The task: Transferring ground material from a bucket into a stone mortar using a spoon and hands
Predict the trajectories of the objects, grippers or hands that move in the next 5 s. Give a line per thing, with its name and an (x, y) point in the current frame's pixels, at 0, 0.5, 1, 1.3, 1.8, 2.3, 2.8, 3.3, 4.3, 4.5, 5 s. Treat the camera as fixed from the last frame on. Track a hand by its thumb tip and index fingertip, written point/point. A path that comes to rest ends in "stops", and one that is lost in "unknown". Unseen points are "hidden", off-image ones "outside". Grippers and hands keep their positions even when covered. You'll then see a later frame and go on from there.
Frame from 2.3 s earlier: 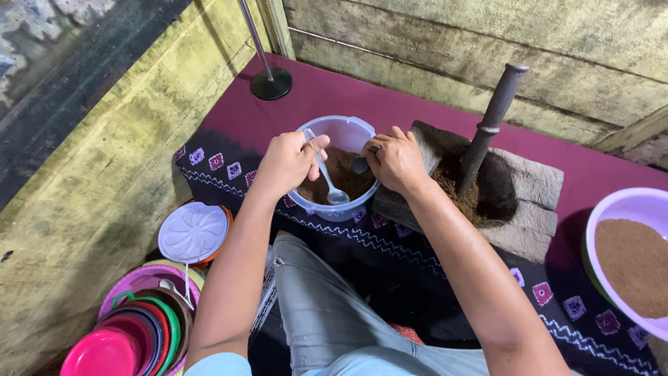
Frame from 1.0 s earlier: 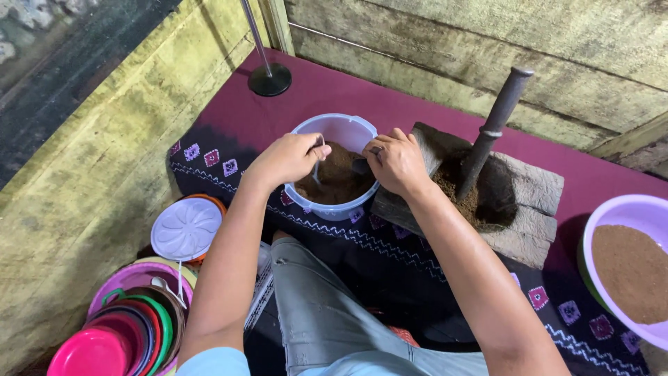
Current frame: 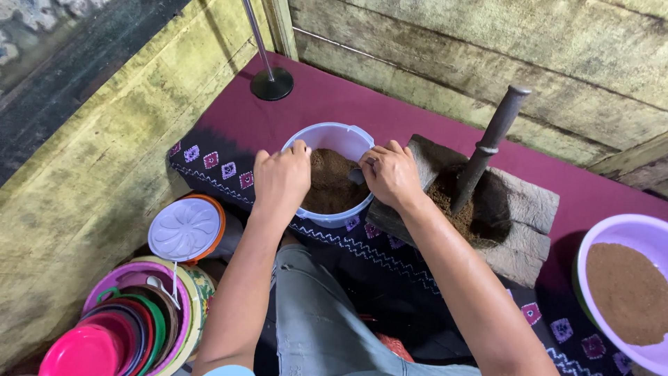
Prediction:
metal spoon: (308, 148) (307, 134) (302, 141) (300, 145) (296, 151) (294, 149) stops
metal spoon: (360, 172) (361, 172) (360, 174) (358, 164) (345, 175) (324, 195) (312, 200) (335, 202) (334, 169) (334, 163) (328, 185)
left hand: (307, 152)/(300, 156) (315, 136)/(313, 136) (321, 154)/(313, 160) (303, 150)/(297, 156) (297, 147)/(301, 157) (296, 146)/(301, 157) (295, 145)/(301, 155) (295, 145)/(299, 152) stops
right hand: (364, 167)/(368, 170) (365, 167)/(369, 170) (365, 169)/(366, 169) (361, 161)/(364, 159) (337, 177)/(346, 182) (320, 188)/(318, 194) (312, 194)/(309, 201) (337, 188)/(333, 200) (349, 173)/(352, 175) (332, 157)/(336, 156) (330, 178)/(341, 184)

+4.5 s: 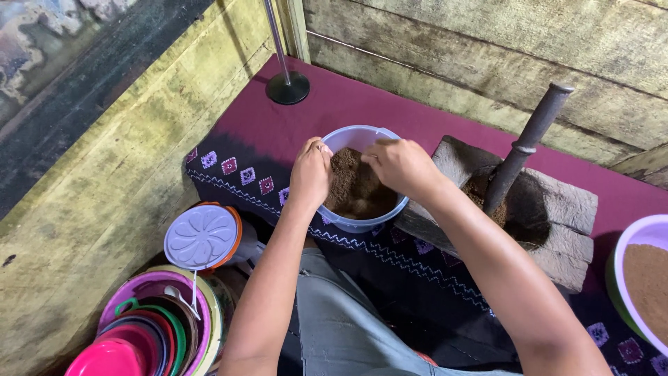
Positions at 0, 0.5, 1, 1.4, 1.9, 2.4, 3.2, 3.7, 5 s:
metal spoon: (365, 167) (358, 189) (350, 177) (344, 168) (351, 165) (374, 192) (362, 166) (344, 200) (363, 152)
right hand: (365, 161)/(367, 160) (360, 182)/(371, 188) (369, 181)/(377, 185) (348, 168)/(344, 169) (353, 165)/(345, 160) (378, 187)/(378, 189) (370, 165)/(365, 166) (345, 193)/(340, 197) (367, 150)/(366, 146)

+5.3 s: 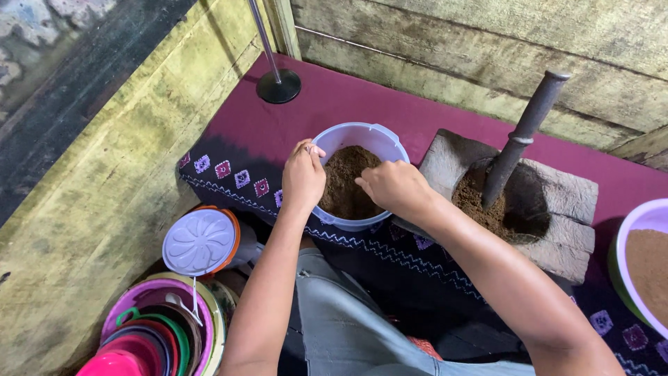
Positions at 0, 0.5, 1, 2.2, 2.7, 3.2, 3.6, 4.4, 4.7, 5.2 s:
metal spoon: (312, 154) (312, 153) hidden (347, 176) (361, 180) (341, 171) (351, 167) (357, 186) (355, 173) (341, 179)
metal spoon: (353, 161) (351, 175) (376, 172) (388, 171) (388, 152) (388, 155) stops
left hand: (313, 149)/(322, 157) (313, 148)/(321, 155) (329, 149)/(329, 145) (351, 166)/(351, 169) (369, 178)/(374, 182) (345, 154)/(341, 161) (354, 164)/(345, 170) (362, 174)/(356, 179) (355, 166)/(361, 167) (344, 174)/(344, 175)
right hand: (364, 182)/(376, 185) (352, 172)/(353, 172) (378, 186)/(383, 180) (387, 177)/(386, 170) (398, 173)/(392, 165) stops

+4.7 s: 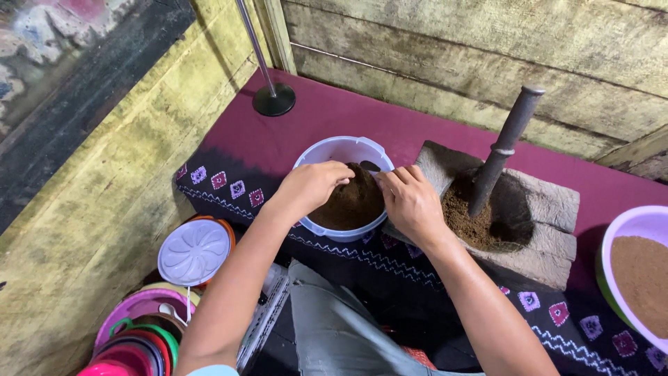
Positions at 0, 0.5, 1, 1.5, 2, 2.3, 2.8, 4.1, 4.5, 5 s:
metal spoon: (342, 184) (330, 190) (342, 166) (355, 188) hidden hidden hidden hidden hidden hidden
metal spoon: (373, 169) (373, 170) (374, 163) (383, 166) (340, 169) hidden hidden (355, 189) (342, 213) (345, 195)
left hand: (343, 178)/(349, 179) (331, 185)/(332, 186) (340, 155)/(336, 160) (353, 173)/(357, 179) (320, 169)/(320, 171) (316, 169)/(318, 175) (318, 162)/(323, 173) (315, 157)/(321, 164) stops
right hand: (380, 184)/(378, 177) (382, 185)/(379, 178) (388, 183)/(384, 177) (399, 182)/(392, 179) (346, 170)/(341, 165) (367, 184)/(373, 188) (359, 169)/(361, 178) (354, 189)/(347, 189) (344, 208)/(343, 211) (349, 182)/(345, 185)

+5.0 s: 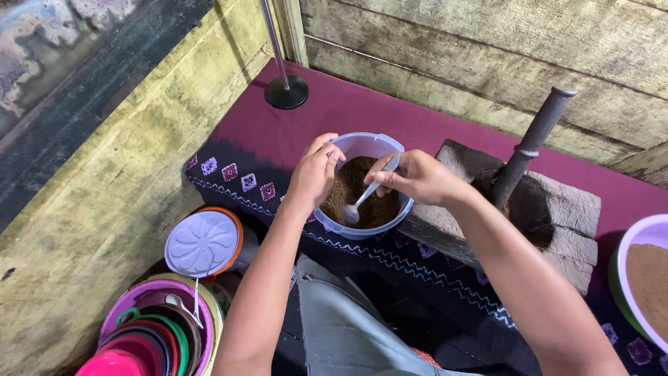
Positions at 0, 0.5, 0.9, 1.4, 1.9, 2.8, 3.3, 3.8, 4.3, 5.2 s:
metal spoon: (368, 191) (371, 167) (375, 178) (358, 187) (352, 195) (352, 172) (373, 208) (382, 193) (376, 179) (366, 195)
left hand: (336, 153)/(342, 160) (337, 154)/(342, 160) (335, 153)/(342, 160) (337, 153)/(349, 147) (339, 154)/(351, 141) (338, 151)/(352, 137) (338, 150)/(352, 140) (338, 150)/(352, 140) (337, 150)/(348, 142) (334, 151)/(346, 138)
right hand: (374, 178)/(368, 181) (371, 164)/(365, 161) (379, 181)/(383, 181) (359, 185)/(361, 187) (351, 200)/(345, 199) (352, 179)/(354, 176) (378, 195)/(378, 196) (385, 191)/(389, 192) (382, 175)/(384, 174) (369, 194)/(365, 195)

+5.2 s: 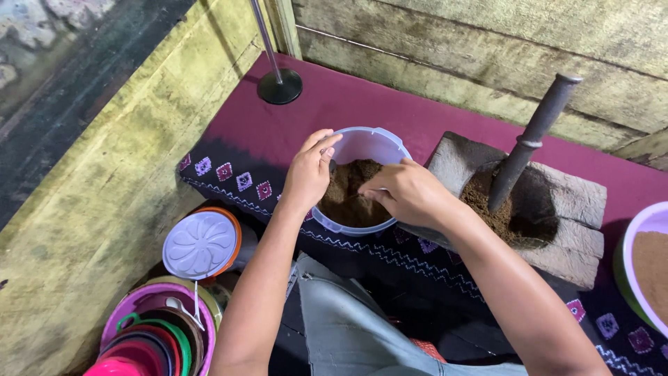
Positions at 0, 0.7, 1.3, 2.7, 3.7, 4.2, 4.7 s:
metal spoon: hidden hidden (358, 180) (342, 155) (349, 181) (348, 185) (347, 190)
metal spoon: (364, 194) (389, 169) stops
left hand: (330, 149)/(341, 135) (344, 155)/(345, 144) (364, 189)/(350, 192) (341, 166)/(335, 155) (345, 178)/(345, 182) (349, 166)/(348, 165) (349, 177)/(342, 185)
right hand: (367, 193)/(363, 194) (394, 172)/(396, 169) (398, 173)/(399, 171) stops

